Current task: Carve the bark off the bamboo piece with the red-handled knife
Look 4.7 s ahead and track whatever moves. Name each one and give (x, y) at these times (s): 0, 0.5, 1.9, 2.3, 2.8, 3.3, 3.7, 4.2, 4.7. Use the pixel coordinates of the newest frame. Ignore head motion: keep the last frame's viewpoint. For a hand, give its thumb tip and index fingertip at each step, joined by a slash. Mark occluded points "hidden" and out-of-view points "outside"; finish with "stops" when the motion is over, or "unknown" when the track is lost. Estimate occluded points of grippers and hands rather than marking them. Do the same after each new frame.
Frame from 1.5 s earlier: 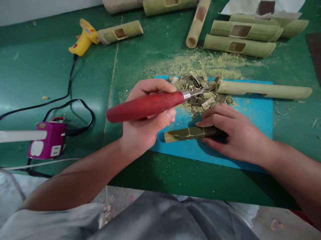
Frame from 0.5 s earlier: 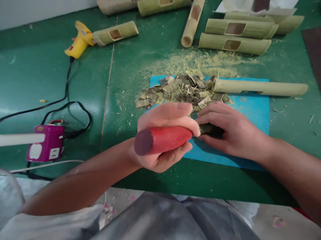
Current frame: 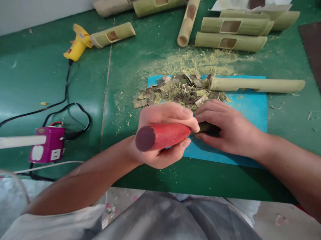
left hand: (191, 141)/(206, 124) (193, 140)/(195, 135) (188, 131)/(187, 124) (181, 133)/(181, 126) (186, 134)/(180, 132) unknown

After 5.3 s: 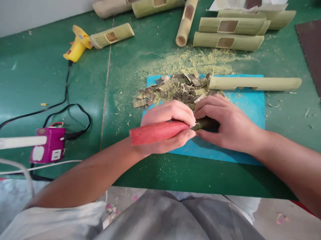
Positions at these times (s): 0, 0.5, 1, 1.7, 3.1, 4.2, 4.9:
left hand: (196, 135)/(197, 129) (191, 130)/(189, 134) unknown

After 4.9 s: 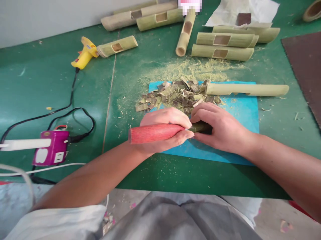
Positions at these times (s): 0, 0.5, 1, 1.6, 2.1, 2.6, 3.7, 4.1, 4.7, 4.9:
left hand: (194, 134)/(190, 131) (184, 126)/(177, 133) (178, 123)/(172, 129) (194, 134)/(189, 133) (195, 138)/(190, 135) (198, 144)/(192, 136) (184, 130)/(181, 134) (190, 132)/(188, 135) (176, 123)/(171, 129) (176, 122)/(172, 127)

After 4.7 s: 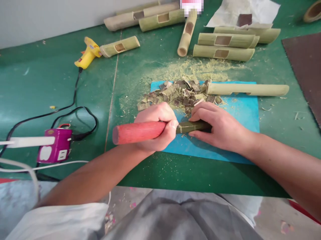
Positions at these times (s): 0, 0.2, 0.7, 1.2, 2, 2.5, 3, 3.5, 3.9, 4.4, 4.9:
left hand: (178, 122)/(173, 127) (178, 120)/(174, 125) (180, 122)/(177, 127) (190, 127)/(187, 130) (180, 119)/(177, 127) (179, 121)/(176, 129) (179, 120)/(178, 127) (176, 111)/(170, 112) (181, 128)/(182, 107) (187, 142)/(199, 111) (177, 126)/(178, 122)
right hand: (191, 132)/(193, 126) (191, 132)/(193, 126) (191, 132)/(193, 126) (192, 132)/(193, 127) (192, 133)/(193, 127) (192, 133)/(192, 126) (191, 132)/(192, 125) (191, 131)/(192, 119) (189, 136)/(188, 118) (209, 121)/(208, 112) (200, 121)/(203, 116)

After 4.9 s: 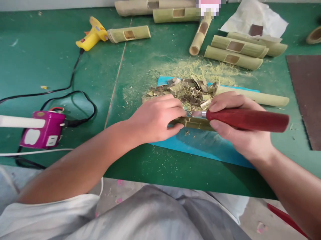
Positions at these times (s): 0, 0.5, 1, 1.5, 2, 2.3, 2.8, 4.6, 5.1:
right hand: (210, 121)/(215, 115) (219, 126)/(207, 116) (205, 129)/(209, 120) (199, 125)/(206, 119) (192, 122)/(197, 119) (192, 110)/(197, 116) (193, 111)/(197, 118) unknown

